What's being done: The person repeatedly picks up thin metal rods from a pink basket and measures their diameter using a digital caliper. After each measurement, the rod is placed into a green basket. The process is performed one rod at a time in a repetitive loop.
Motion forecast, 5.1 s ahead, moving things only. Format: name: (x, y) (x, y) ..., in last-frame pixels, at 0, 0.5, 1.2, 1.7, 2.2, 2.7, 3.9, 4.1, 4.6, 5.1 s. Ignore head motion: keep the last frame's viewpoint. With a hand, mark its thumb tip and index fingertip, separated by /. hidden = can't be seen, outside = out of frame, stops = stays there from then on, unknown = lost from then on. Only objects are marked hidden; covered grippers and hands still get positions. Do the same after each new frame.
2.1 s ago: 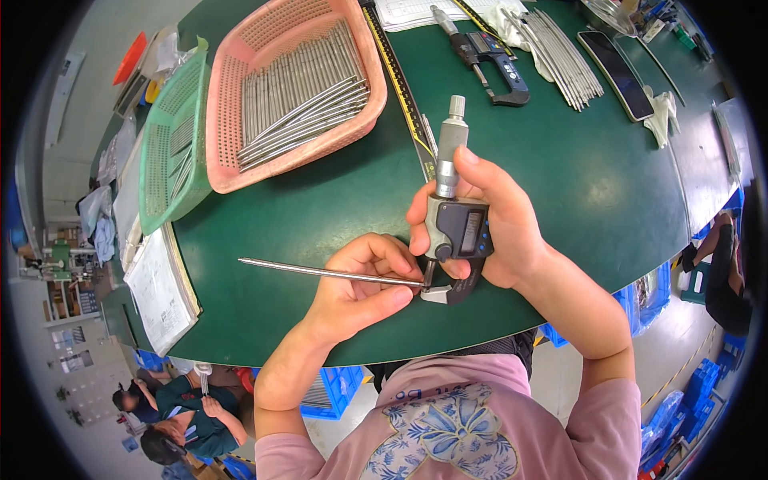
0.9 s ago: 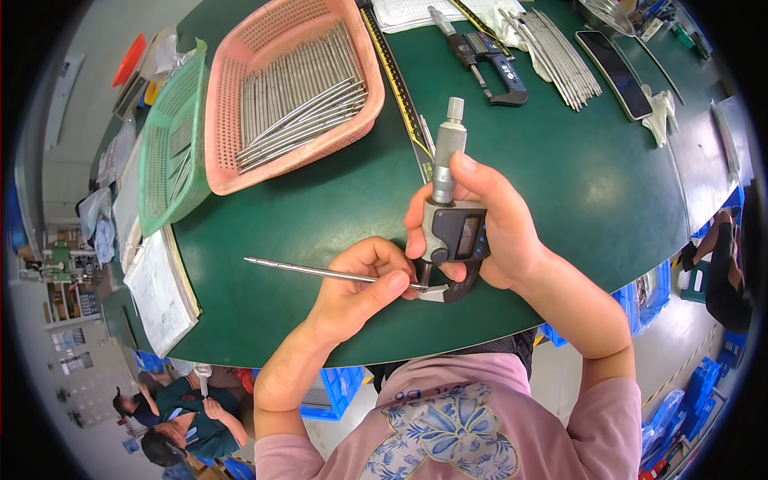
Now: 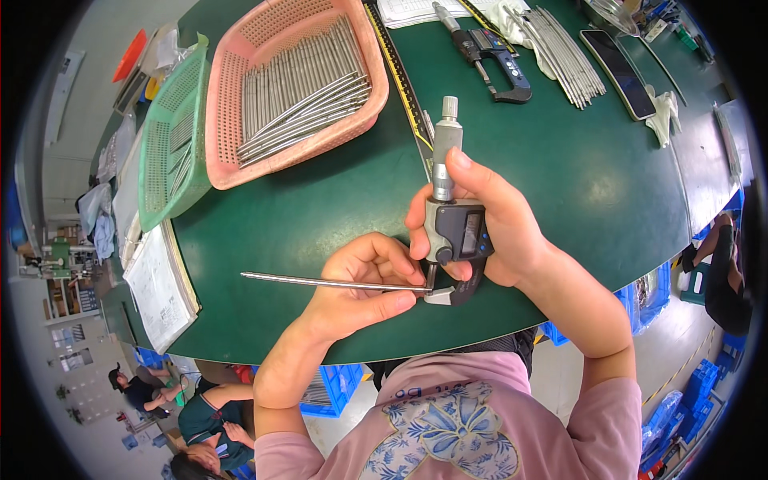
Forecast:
grey digital micrometer: (451, 216) (467, 204) (467, 194) (472, 190) (452, 197) (452, 202) (457, 200) stops
thin metal rod: (335, 283) (262, 254) (195, 145) hidden hidden hidden hidden hidden hidden hidden
green plastic basket: (174, 139) (174, 139) (174, 139) (174, 139) (174, 139) (174, 139) (174, 139) (174, 139) (155, 161) (176, 148)
bunch of thin metal rods: (181, 156) (181, 156) (181, 156) (189, 128) (186, 143) (187, 161) (196, 177) (190, 186) (194, 201) (198, 191)
left hand: (411, 299)/(402, 271) (335, 249)/(335, 232) (186, 191)/(182, 162) (197, 165)/(196, 134) (197, 163)/(194, 127) (194, 181)/(190, 154) (210, 179)/(206, 168) (211, 191)/(203, 168) (219, 223)/(194, 180) (204, 185)/(207, 169)
right hand: (460, 147)/(417, 217) (486, 136)/(427, 199) (492, 131)/(438, 180) (490, 145)/(437, 179) (455, 169)/(419, 187) (448, 179)/(415, 189) (466, 180)/(429, 185) (466, 180)/(428, 186) (467, 177)/(432, 185) (468, 174)/(430, 182)

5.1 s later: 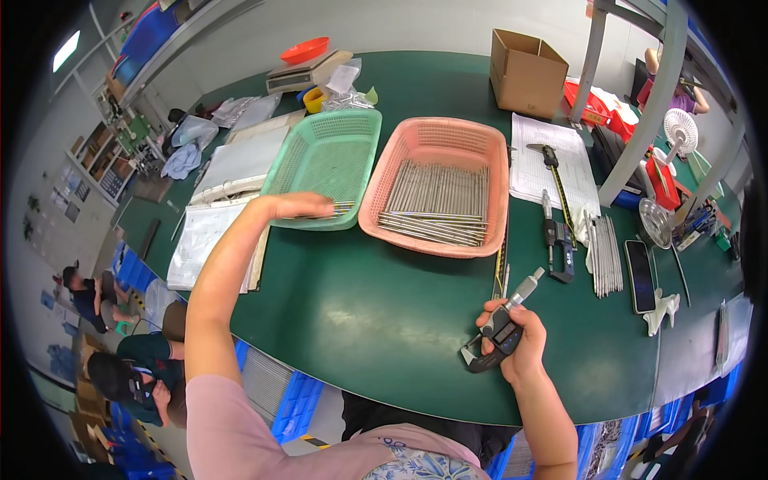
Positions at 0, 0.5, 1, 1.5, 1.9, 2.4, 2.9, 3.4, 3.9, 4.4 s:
thin metal rod: hidden hidden hidden (432, 217) (438, 191) (415, 287) (415, 297) (424, 304) stops
left hand: (327, 211)/(328, 199) (339, 188)/(328, 194) (336, 172)/(333, 173) (407, 215)/(408, 210) (415, 199)/(410, 196) (440, 304)/(441, 298) (455, 330)/(453, 318) (461, 342)/(459, 328) stops
right hand: (517, 310)/(491, 306) (515, 311)/(489, 305) (510, 311)/(481, 307) (510, 311)/(482, 305) (511, 312)/(482, 305) (479, 331)/(486, 316) (521, 308)/(495, 313) (548, 292)/(502, 308) stops

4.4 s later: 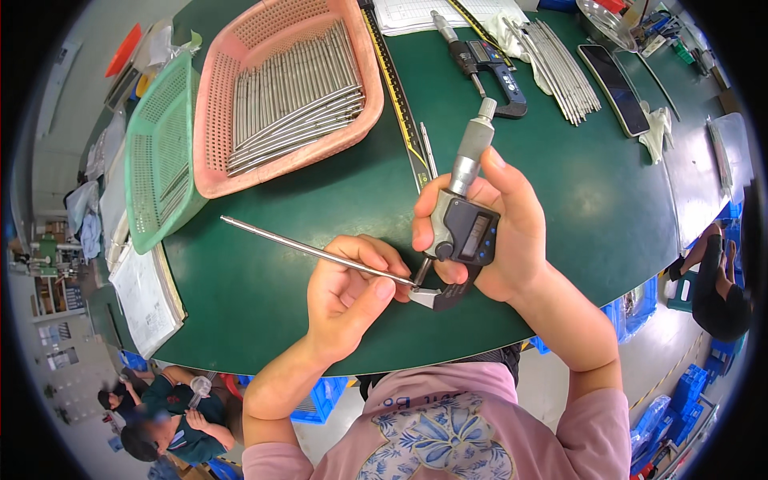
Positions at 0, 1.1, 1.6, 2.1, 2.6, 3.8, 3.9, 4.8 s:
thin metal rod: (318, 252) (321, 266) (323, 264) (319, 273) (320, 272) (301, 275) (305, 276) (309, 273)
left hand: (391, 282)/(379, 260) (399, 291)/(387, 272) (399, 288)/(386, 267) (400, 297)/(388, 273) (398, 296)/(386, 273) (335, 268)/(376, 273) (342, 270)/(380, 276) unknown
right hand: (498, 142)/(426, 209) (486, 143)/(424, 213) (485, 144)/(419, 209) (481, 148)/(420, 218) (479, 147)/(419, 219) (496, 148)/(425, 211) stops

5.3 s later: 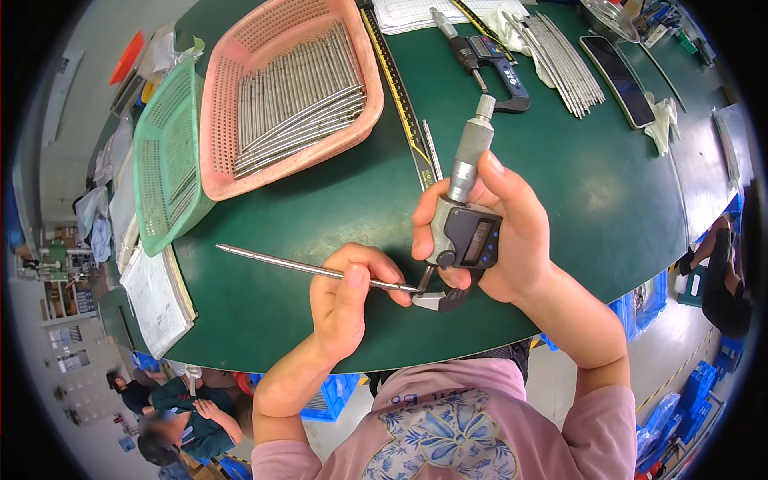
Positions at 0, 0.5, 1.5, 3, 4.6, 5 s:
left hand: (357, 267)/(389, 275) (398, 286)/(390, 273) (403, 289)/(392, 272) (405, 294)/(391, 276) unknown

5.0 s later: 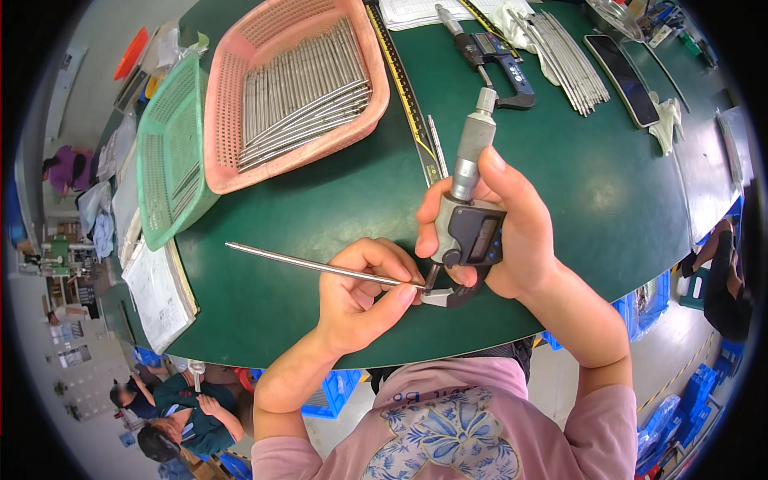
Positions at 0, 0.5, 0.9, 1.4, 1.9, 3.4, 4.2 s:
grey digital micrometer: (468, 216) (474, 210) (493, 189) (495, 198) (471, 214) stops
thin metal rod: (325, 266) (326, 260) (360, 205) (356, 220) (330, 268) stops
left hand: (411, 289)/(401, 275) (418, 289)/(408, 273) (462, 249)/(449, 243) (447, 257)/(435, 248) (420, 287)/(406, 272) (413, 291)/(400, 277) (411, 293)/(403, 273)
right hand: (493, 144)/(427, 215) (505, 139)/(432, 211) (512, 141)/(474, 175) (526, 123)/(471, 178) (498, 140)/(435, 207) (493, 140)/(427, 210) (492, 141)/(430, 216)

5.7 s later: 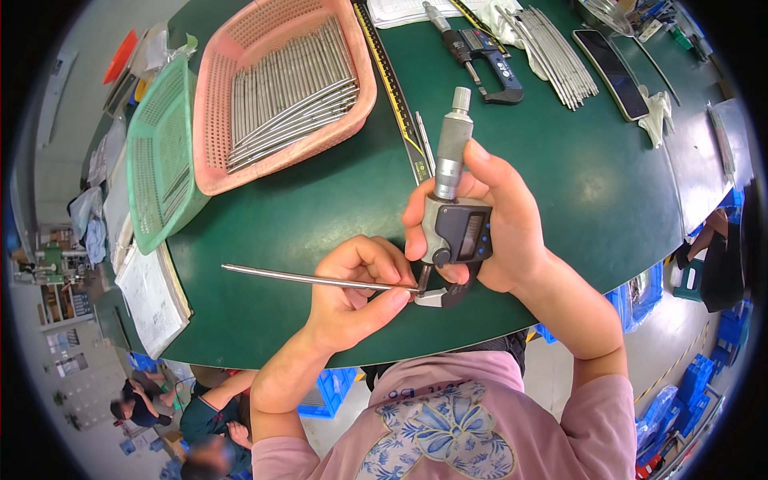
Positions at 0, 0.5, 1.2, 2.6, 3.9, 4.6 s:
grey digital micrometer: (454, 215) (449, 214) (451, 218) hidden (431, 221) (461, 225)
thin metal rod: (320, 280) (315, 279) (315, 278) hidden (337, 157) (326, 187)
left hand: (405, 294)/(389, 276) (404, 291)/(391, 277) (404, 291)/(391, 278) (450, 210)/(448, 203) (406, 181)/(406, 177) (391, 203)/(397, 203)
right hand: (478, 137)/(414, 215) (475, 136)/(408, 213) (476, 142)/(412, 214) (509, 139)/(522, 119) (427, 184)/(424, 191) (475, 146)/(433, 185)

